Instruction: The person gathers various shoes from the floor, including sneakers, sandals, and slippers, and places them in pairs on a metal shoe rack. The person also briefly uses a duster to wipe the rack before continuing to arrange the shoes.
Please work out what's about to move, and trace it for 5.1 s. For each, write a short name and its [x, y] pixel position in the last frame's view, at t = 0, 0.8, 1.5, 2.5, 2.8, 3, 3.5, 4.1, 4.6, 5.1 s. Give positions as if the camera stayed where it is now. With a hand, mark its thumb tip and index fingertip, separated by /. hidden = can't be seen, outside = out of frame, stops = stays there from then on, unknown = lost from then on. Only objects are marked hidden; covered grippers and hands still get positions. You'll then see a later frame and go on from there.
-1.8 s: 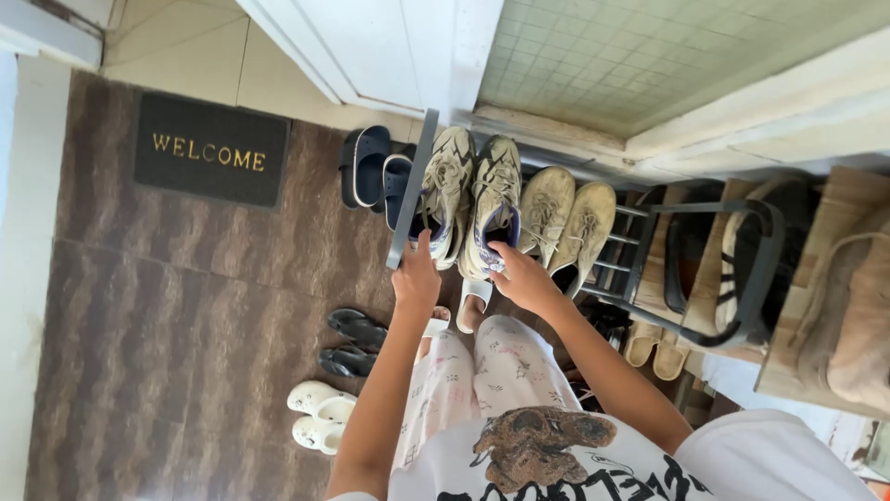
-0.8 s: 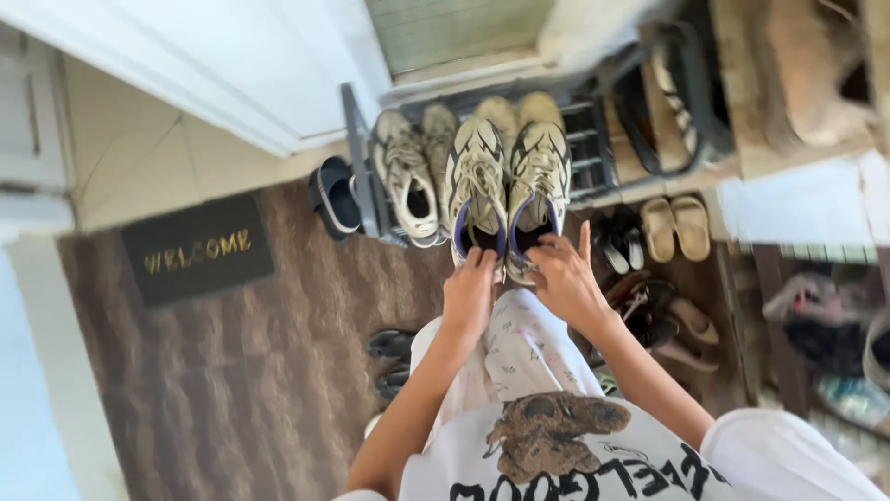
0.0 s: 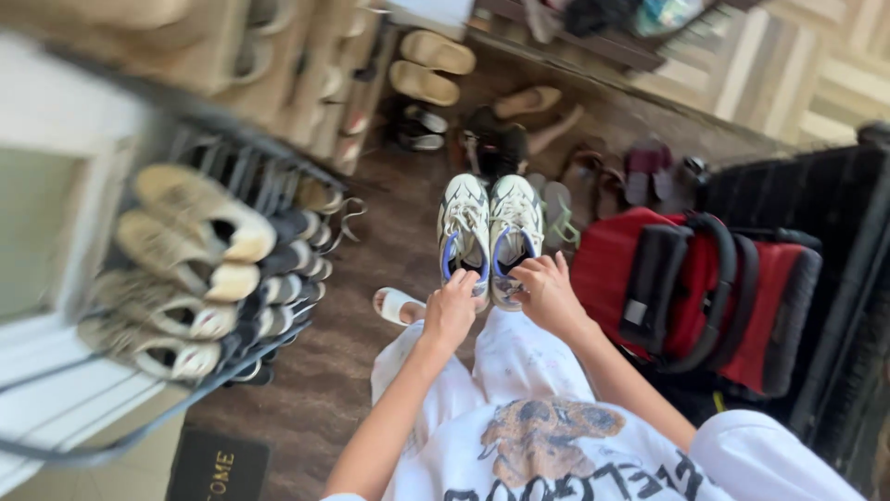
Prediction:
white sneaker with purple lining: [464, 237] [519, 207] [529, 234] stops
white sneaker with purple lining: [516, 234] [544, 219] [563, 233] stops
plain beige lace-up shoe: [181, 257] [181, 257] [181, 257] [181, 257] [181, 257] [181, 257] [239, 320] [241, 307] [364, 243] [503, 221]
plain beige lace-up shoe: [204, 212] [204, 212] [204, 212] [204, 212] [204, 212] [204, 212] [263, 276] [263, 267] [402, 220] [539, 220]
left hand: [482, 299]/[478, 284] [537, 215]/[541, 205] [529, 204]/[527, 197] [235, 386]/[221, 379] [234, 403]/[210, 395] [254, 387]/[223, 382] [274, 366]/[264, 358] [263, 364]/[261, 361] [390, 310]/[385, 306] [513, 254]/[513, 251]
right hand: [513, 304]/[513, 279] [569, 219]/[568, 214] [552, 204]/[551, 199] [258, 364]/[246, 353] [243, 389]/[224, 370] [251, 372]/[230, 342] [289, 338]/[280, 328] [287, 332]/[286, 325] [421, 292]/[420, 288] [541, 259]/[544, 252]

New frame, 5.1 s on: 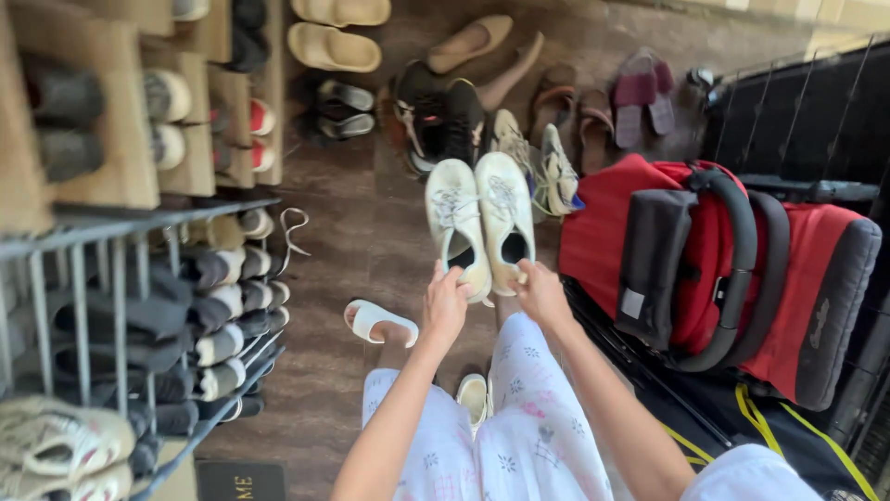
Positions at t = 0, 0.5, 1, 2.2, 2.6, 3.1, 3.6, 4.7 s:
plain beige lace-up shoe: [456, 227] [513, 158] [529, 203] stops
plain beige lace-up shoe: [506, 220] [534, 172] [540, 190] stops
beige sneaker with dark stripes: [63, 483] [63, 483] [63, 483] [63, 483] [49, 500] [127, 395] [387, 244] [495, 156]
beige sneaker with dark stripes: [63, 436] [63, 436] [63, 436] [63, 436] [71, 439] [182, 345] [437, 246] [530, 154]
left hand: [466, 288]/[466, 283] [510, 211]/[509, 202] [500, 212]/[497, 198] outside outside outside [401, 303]/[396, 292] [494, 51]/outside
right hand: [512, 287]/[516, 274] [538, 209]/[540, 201] [524, 199]/[520, 192] outside outside [206, 469]/[202, 454] [442, 301]/[448, 280] [539, 108]/[540, 90]

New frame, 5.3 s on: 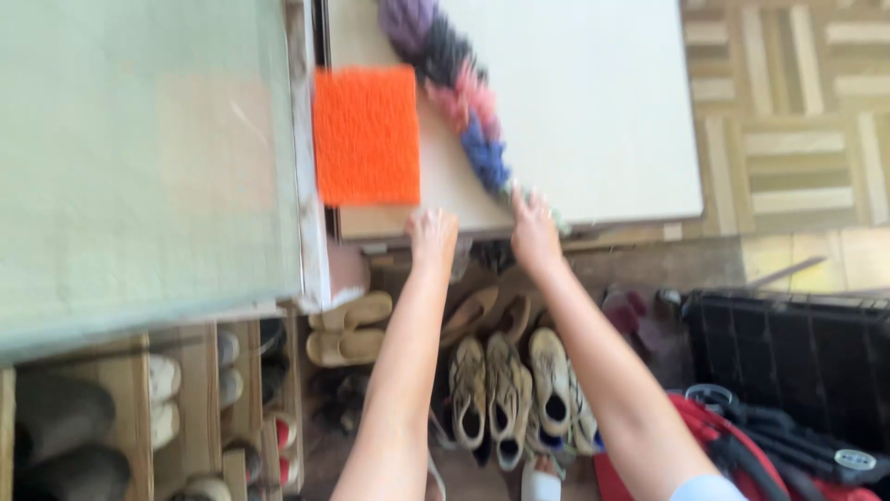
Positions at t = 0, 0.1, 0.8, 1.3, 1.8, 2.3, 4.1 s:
multicolored duster: [466, 100] [466, 100] [480, 145] [581, 178] [555, 98] [510, 224] outside
orange sponge pad: [366, 135] [366, 135] [366, 135] [473, 113] [382, 112] stops
left hand: [439, 223]/[442, 214] [437, 230]/[440, 221] [441, 216]/[447, 197] [471, 248]/[451, 218] [475, 253]/[457, 226] [449, 336]/[436, 301] outside
right hand: [520, 226]/[514, 186] [519, 229]/[510, 190] [512, 255]/[522, 232] [560, 293]/[564, 274] [558, 249]/[558, 217] [569, 426]/[573, 393] outside

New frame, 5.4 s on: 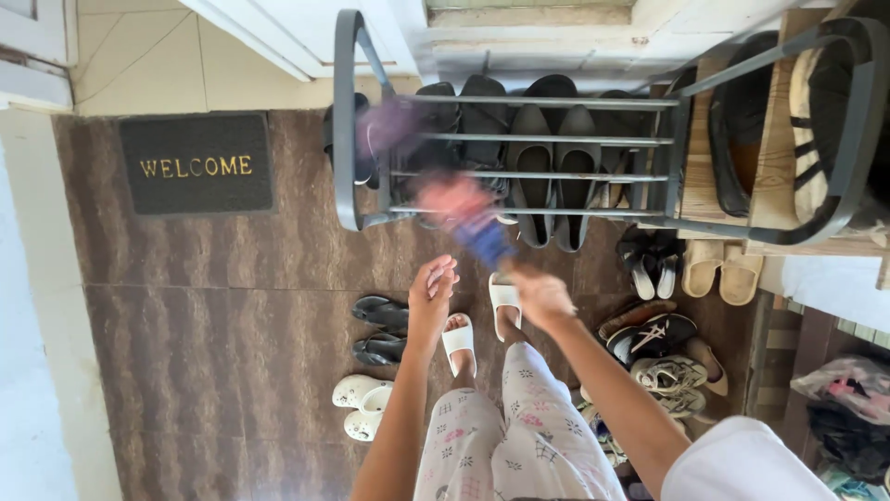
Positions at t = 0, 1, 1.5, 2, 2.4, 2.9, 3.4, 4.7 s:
beige sneaker with dark stripes: [667, 373] [667, 373] [667, 373] [667, 373] [667, 373] [667, 373] [667, 373] [706, 386]
beige sneaker with dark stripes: [672, 404] [672, 404] [672, 404] [672, 404] [672, 404] [672, 404] [672, 404] [717, 418]
multicolored duster: [452, 199] [554, 207] [417, 253] outside outside outside [757, 468] [747, 426]
left hand: [448, 270]/[448, 257] [469, 283]/[469, 266] [445, 319]/[449, 297] [544, 397]/[554, 373] outside outside [670, 410]/[671, 402] [663, 401]/[664, 393]
right hand: [523, 298]/[513, 276] [560, 325]/[568, 314] [510, 409]/[495, 388] [785, 478]/[837, 465] outside outside [717, 475]/[719, 472] [665, 418]/[676, 423]

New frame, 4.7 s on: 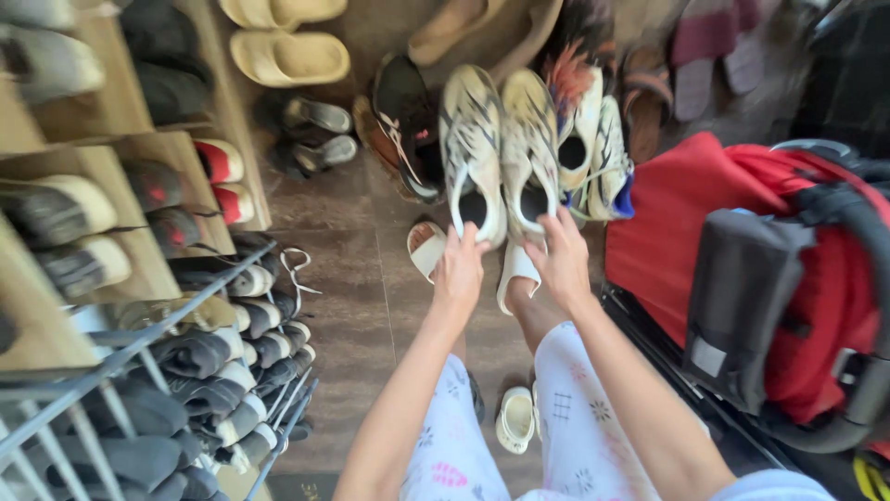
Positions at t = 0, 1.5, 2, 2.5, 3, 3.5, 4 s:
beige sneaker with dark stripes: [471, 153] outside outside outside outside outside outside
beige sneaker with dark stripes: [530, 150] hidden outside outside outside outside outside

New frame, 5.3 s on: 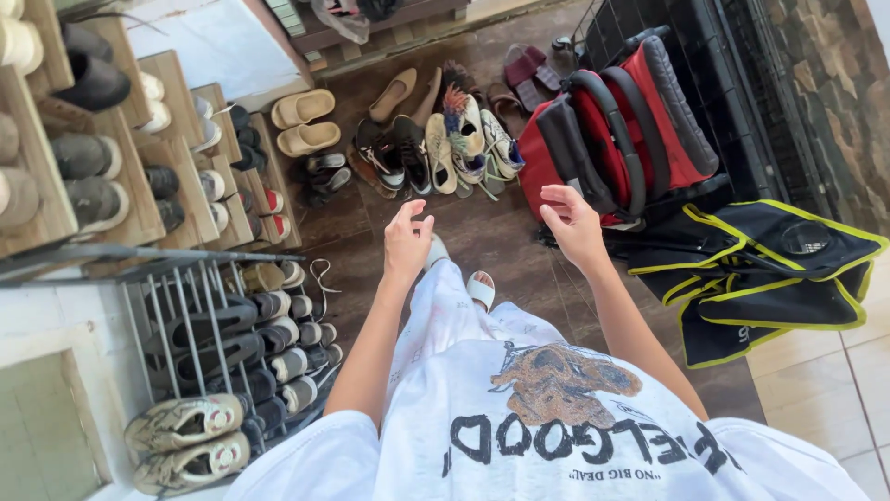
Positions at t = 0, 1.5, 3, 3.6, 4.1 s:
white sneaker with purple lining: [469, 164] [469, 164] [483, 146] [367, 188] [252, 361]
white sneaker with purple lining: [501, 143] [501, 143] [513, 137] [408, 158] [281, 303]
left hand: [430, 220]/[424, 204] [484, 200]/[482, 197] [494, 197]/[488, 172] [425, 245]/[406, 231] [347, 367]/[320, 364]
right hand: [543, 209]/[542, 190] [509, 192]/[510, 187] [523, 176]/[525, 161] [452, 197]/[440, 178] [338, 325]/[319, 321]

